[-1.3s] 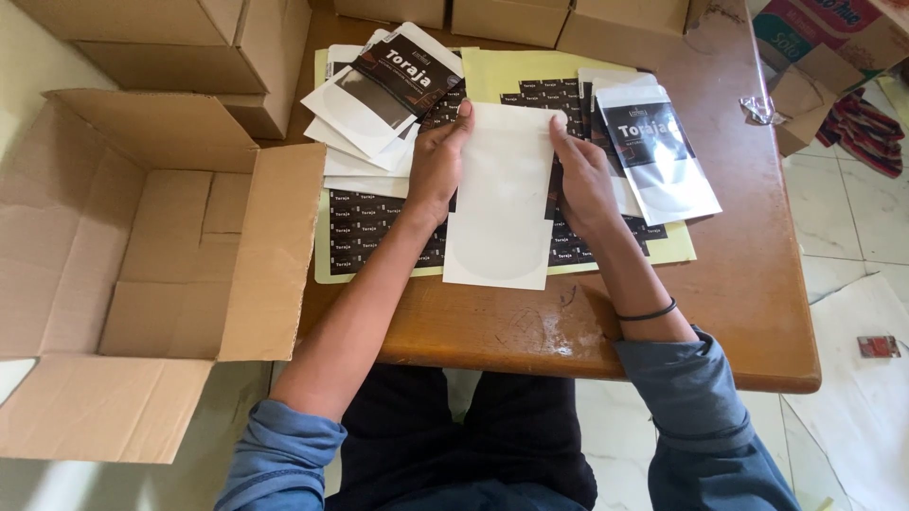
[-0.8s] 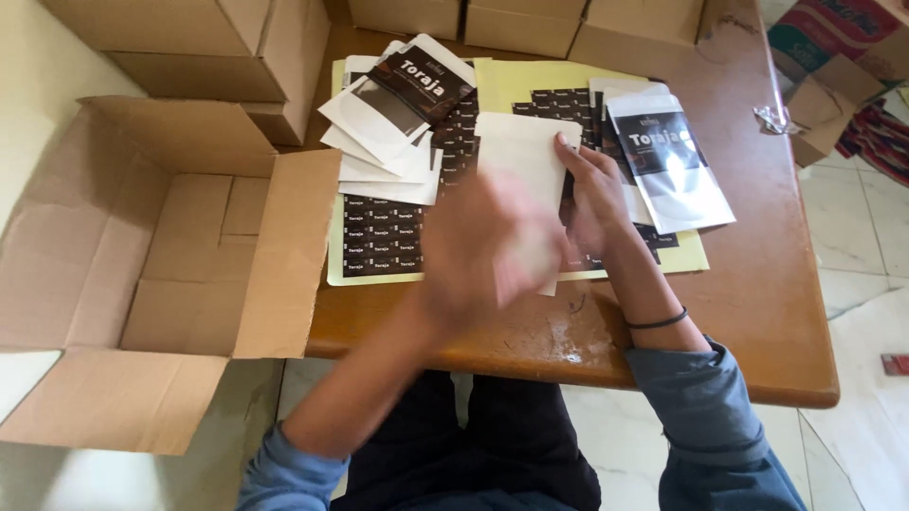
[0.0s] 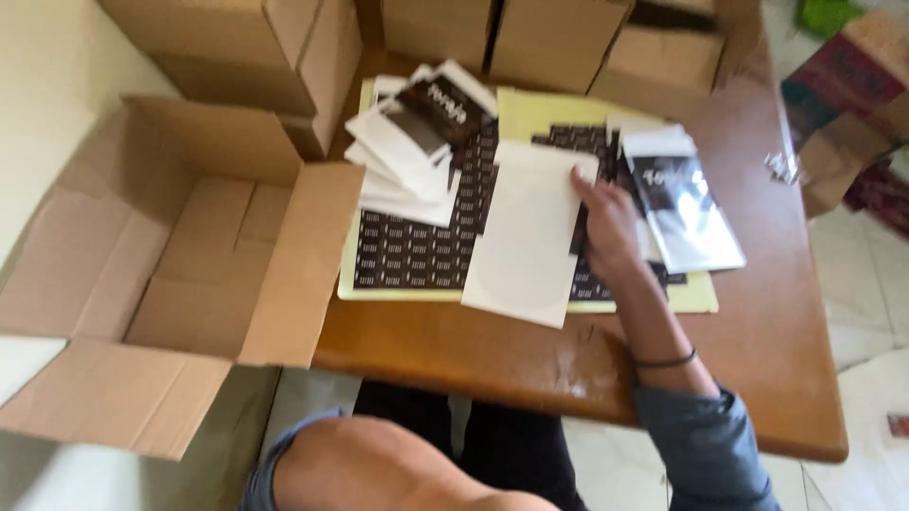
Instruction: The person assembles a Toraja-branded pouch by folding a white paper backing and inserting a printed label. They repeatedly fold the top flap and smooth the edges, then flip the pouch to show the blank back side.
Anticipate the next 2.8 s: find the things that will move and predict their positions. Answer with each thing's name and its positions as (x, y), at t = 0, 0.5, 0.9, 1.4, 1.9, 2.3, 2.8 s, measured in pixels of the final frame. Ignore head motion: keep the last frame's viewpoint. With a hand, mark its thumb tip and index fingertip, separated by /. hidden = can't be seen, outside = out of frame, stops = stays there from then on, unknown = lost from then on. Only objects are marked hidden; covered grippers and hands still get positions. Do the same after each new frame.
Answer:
white pouch with black label edges: (525, 233) (530, 232) (526, 236) (548, 235) (550, 225) (545, 229) (538, 233)
left hand: (470, 196)/(474, 188) (466, 198)/(470, 185) (532, 165)/(539, 133) (552, 145)/(558, 101) (547, 161)/(526, 193) (562, 164)/(540, 185) (541, 170)/(537, 171)
right hand: (576, 174)/(572, 195) (569, 164)/(557, 183) (568, 167)/(558, 185) (584, 168)/(575, 192) (592, 160)/(577, 183) (565, 169)/(566, 182) (566, 180)/(559, 181)

